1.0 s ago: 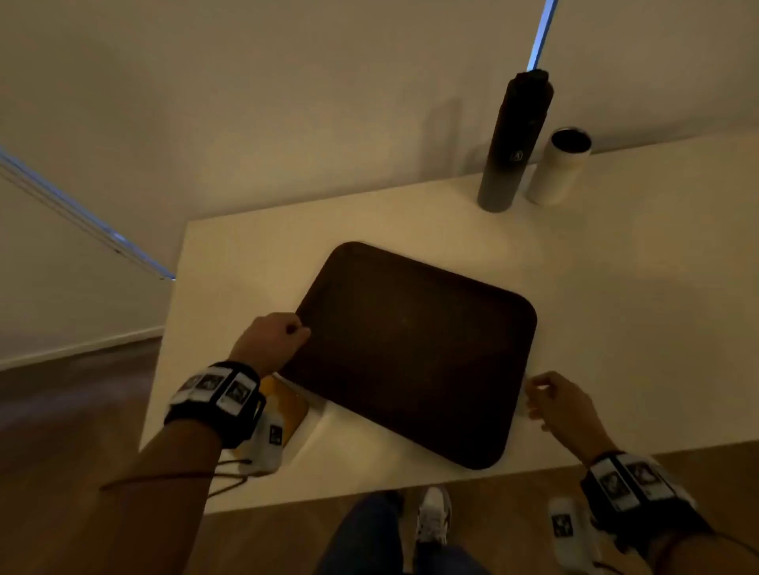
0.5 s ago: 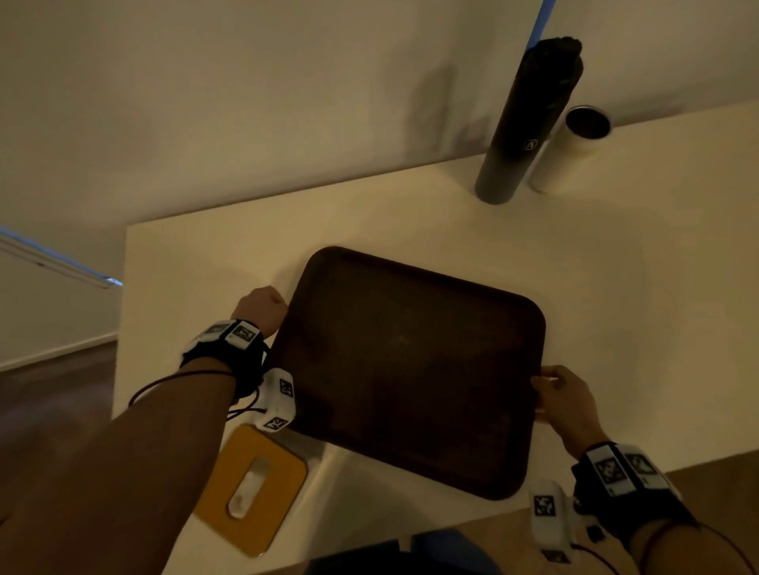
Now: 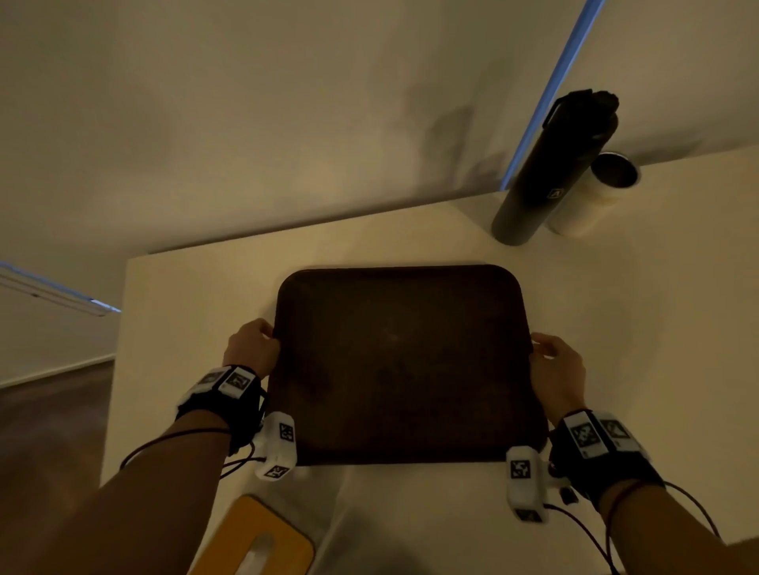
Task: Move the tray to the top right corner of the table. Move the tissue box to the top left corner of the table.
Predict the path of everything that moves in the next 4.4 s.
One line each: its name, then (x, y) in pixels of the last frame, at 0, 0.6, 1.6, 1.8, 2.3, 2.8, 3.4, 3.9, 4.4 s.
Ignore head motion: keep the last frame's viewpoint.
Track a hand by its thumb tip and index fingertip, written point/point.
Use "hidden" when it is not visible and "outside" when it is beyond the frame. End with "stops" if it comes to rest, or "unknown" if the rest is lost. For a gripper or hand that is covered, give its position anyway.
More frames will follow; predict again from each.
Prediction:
dark brown tray: (403, 363) (387, 304) (384, 280) (390, 278) stops
tissue box with orange-brown lid: (256, 550) (256, 550) (256, 550) (256, 550) (256, 550) (263, 534) (196, 417) (162, 306) (160, 272)
left hand: (272, 344)/(276, 340) (265, 305)/(267, 299) (264, 285)/(264, 280) (257, 287)/(252, 290) (166, 463)/(173, 470) (188, 562)/(206, 572) (121, 415)/(132, 427) (98, 290)/(93, 293) (101, 263)/(107, 265)
right hand: (534, 351)/(530, 336) (496, 275)/(494, 261) (478, 254)/(488, 239) (486, 256)/(502, 234) (360, 455)/(358, 443) (302, 536)/(297, 517) (225, 416)/(227, 408) (184, 303)/(188, 301) (176, 265)/(179, 268)

